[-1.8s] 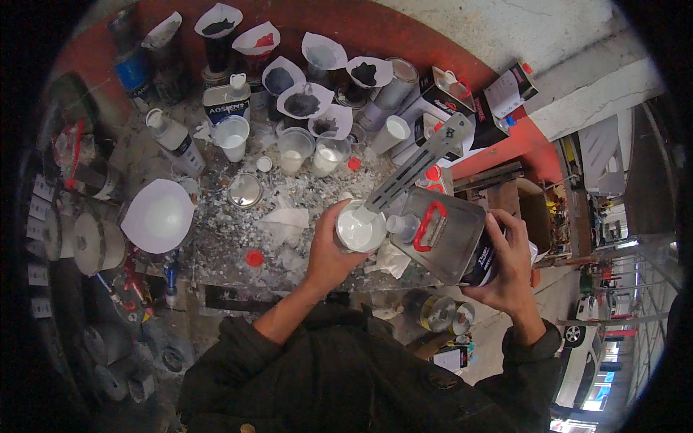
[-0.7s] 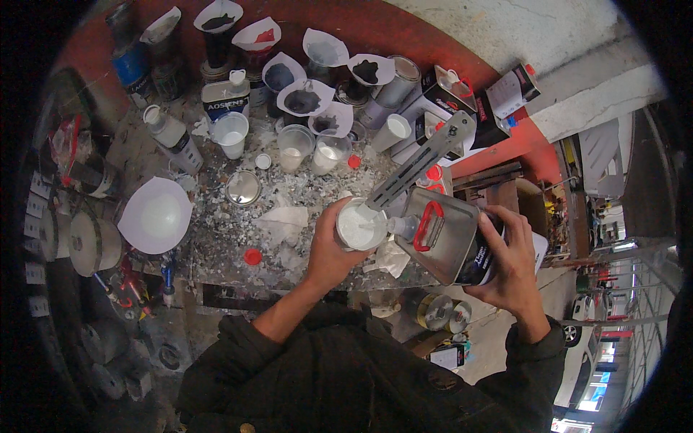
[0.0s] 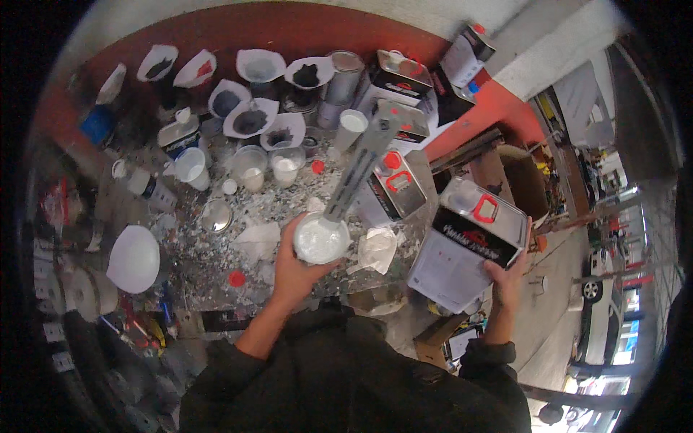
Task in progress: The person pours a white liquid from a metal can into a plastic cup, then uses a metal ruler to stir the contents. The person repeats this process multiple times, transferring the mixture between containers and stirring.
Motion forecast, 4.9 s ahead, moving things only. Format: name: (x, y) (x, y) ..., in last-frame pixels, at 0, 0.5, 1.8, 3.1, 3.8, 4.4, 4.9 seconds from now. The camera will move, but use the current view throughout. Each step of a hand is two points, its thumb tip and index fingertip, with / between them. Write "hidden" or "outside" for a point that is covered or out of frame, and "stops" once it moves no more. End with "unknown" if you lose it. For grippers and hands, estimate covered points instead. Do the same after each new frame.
black and white metal can with red handle and open spout: (468, 245) (457, 218) (447, 225) stops
plastic mixing cup: (321, 239) (299, 245) (314, 248) (307, 232) (308, 230) (325, 239) (323, 247)
slotted metal ruler: (361, 166) (361, 166) (376, 203) (373, 198) (370, 210) (389, 190) (411, 208)
left hand: (339, 263)/(306, 215) (318, 268)/(286, 220) (325, 277)/(305, 221) (324, 258)/(292, 211) (325, 257)/(291, 210) (338, 262)/(304, 216) (329, 275)/(314, 219)
right hand: (486, 263)/(526, 218) (454, 229)/(492, 233) (357, 233)/(358, 223) (352, 222)/(340, 206) (350, 226)/(342, 215) (361, 209)/(360, 193) (367, 229)/(355, 214)

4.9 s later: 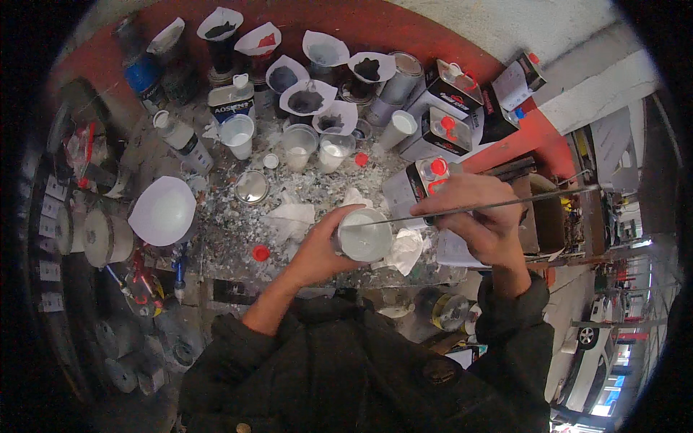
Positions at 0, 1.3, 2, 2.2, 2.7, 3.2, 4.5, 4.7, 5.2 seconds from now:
plastic mixing cup: (364, 236) (256, 246) (142, 239) (135, 240) (126, 241) (130, 236) stops
slotted metal ruler: (471, 209) (303, 153) (217, 86) (213, 99) (218, 96) (240, 95) (253, 100) (257, 98) (251, 100)
left hand: (364, 264)/(360, 207) (278, 273)/(235, 226) (166, 253)/(126, 225) (157, 253)/(119, 227) (147, 252)/(113, 227) (147, 248)/(116, 222) (143, 249)/(116, 219) stops
right hand: (430, 221)/(422, 205) (275, 202)/(289, 202) (258, 37)/(249, 24) (229, 82)/(223, 67) (201, 113)/(193, 95) (230, 101)/(224, 84) (236, 114)/(225, 93) (233, 116)/(223, 95) (224, 122)/(213, 98)

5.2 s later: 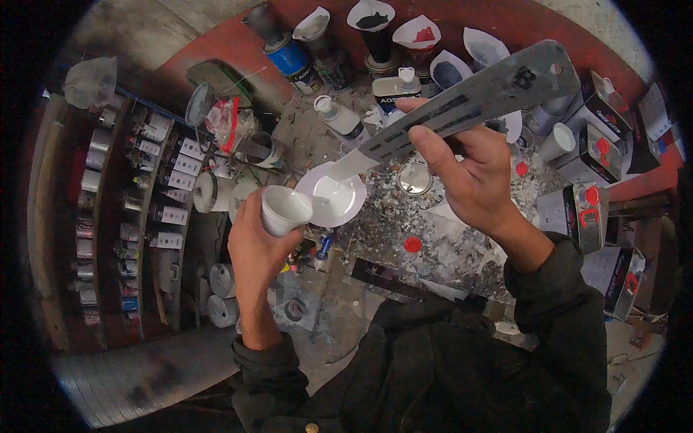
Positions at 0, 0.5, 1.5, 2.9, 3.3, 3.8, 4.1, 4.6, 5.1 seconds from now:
plastic mixing cup: (285, 210) (285, 206) (280, 201) (278, 202) (262, 203) (269, 185) (268, 187) (263, 207) (434, 275)
slotted metal ruler: (444, 115) (448, 114) (451, 115) (449, 118) (453, 118) (464, 117) (461, 120) (457, 159) (557, 241)
left hand: (297, 228)/(271, 192) (294, 227)/(269, 186) (290, 220)/(263, 183) (287, 230)/(268, 178) (282, 220)/(291, 172) (294, 207)/(313, 169) (292, 207)/(311, 169) (281, 210)/(253, 187) (435, 293)/(415, 246)
right hand: (417, 133)/(402, 106) (419, 134)/(405, 104) (426, 134)/(412, 107) (423, 136)/(410, 108) (422, 139)/(408, 112) (424, 139)/(412, 113) (421, 142)/(410, 113) (467, 149)/(464, 125) (600, 248)/(594, 228)

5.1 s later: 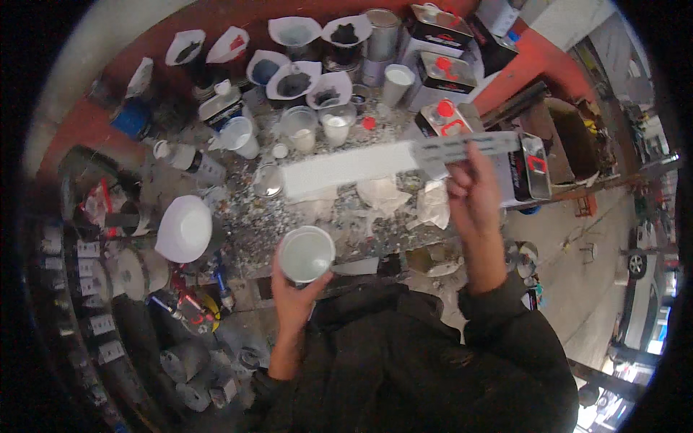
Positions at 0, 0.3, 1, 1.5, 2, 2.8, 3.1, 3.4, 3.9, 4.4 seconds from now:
plastic mixing cup: (305, 255) (398, 201) (418, 167) stops
slotted metal ruler: (403, 158) (502, 178) (461, 138) stops
white paper paint strainer: (184, 228) (184, 228) (184, 228) (184, 228) (184, 228) (176, 224) (156, 210) (134, 202) (125, 196) (126, 193)
left hand: (325, 273)/(286, 240) (401, 227)/(379, 181) (420, 189)/(400, 153) (334, 274)/(301, 256) (265, 300)/(239, 291) (200, 293)/(188, 282) (194, 291)/(182, 282) stops
right hand: (469, 145)/(454, 132) (513, 175)/(510, 162) (454, 145)/(456, 145) (453, 179)/(454, 181) (247, 224)/(228, 210) (229, 221)/(221, 214) (216, 213)/(205, 205) (198, 207)/(184, 196) (189, 206)/(174, 194) (188, 205)/(172, 194)

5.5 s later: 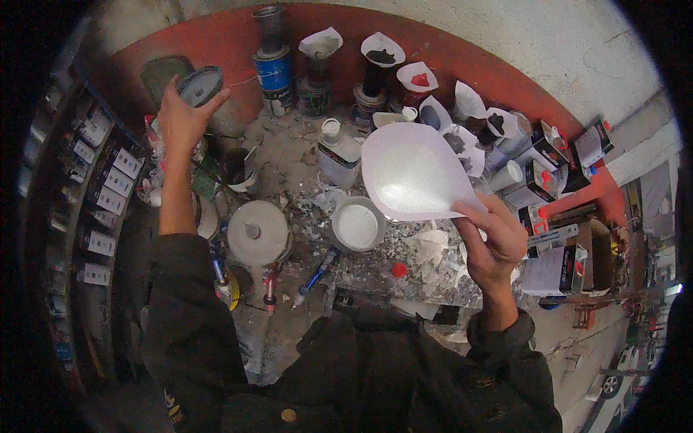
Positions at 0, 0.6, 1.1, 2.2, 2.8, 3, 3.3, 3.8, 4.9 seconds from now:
white paper paint strainer: (417, 172) (390, 188) (364, 202) (472, 223) (520, 247) stops
round dark gray lid: (200, 87) (190, 117) (321, 330) (381, 328) (448, 305) (440, 302) (423, 260) (364, 223) (359, 223)
left hand: (226, 92)/(174, 79) (220, 135)/(150, 106) (349, 362)/(277, 304) (396, 357)/(343, 295) (449, 341)/(427, 274) (448, 335)/(428, 270) (425, 322)/(383, 268) (357, 313)/(309, 278) (344, 272)/(336, 254)
right hand: (454, 218)/(459, 203) (434, 227)/(437, 212) (402, 235)/(404, 223) (474, 261)/(476, 258) (461, 307)/(453, 278) (450, 306)/(419, 288) (429, 295)/(413, 229) (397, 237)/(340, 214) (349, 246)/(363, 190)

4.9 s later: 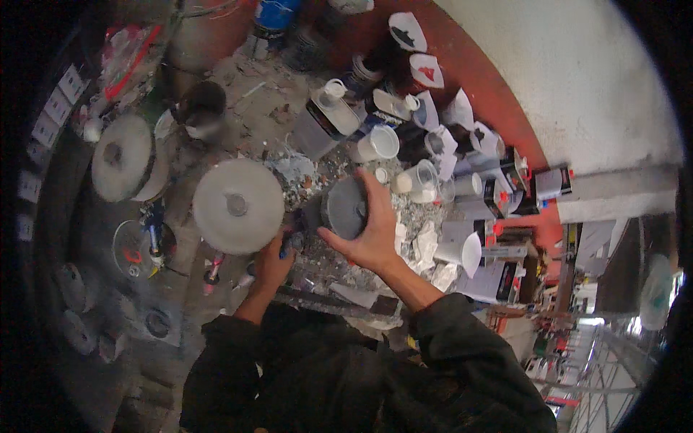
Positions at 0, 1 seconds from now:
round dark gray lid: (346, 207) (269, 117)
blue spray gun with gray cup: (311, 219) (261, 173)
left hand: (294, 250)/(287, 229) (257, 212)/(247, 197)
right hand: (326, 230)/(361, 171) (363, 335)/(372, 323)

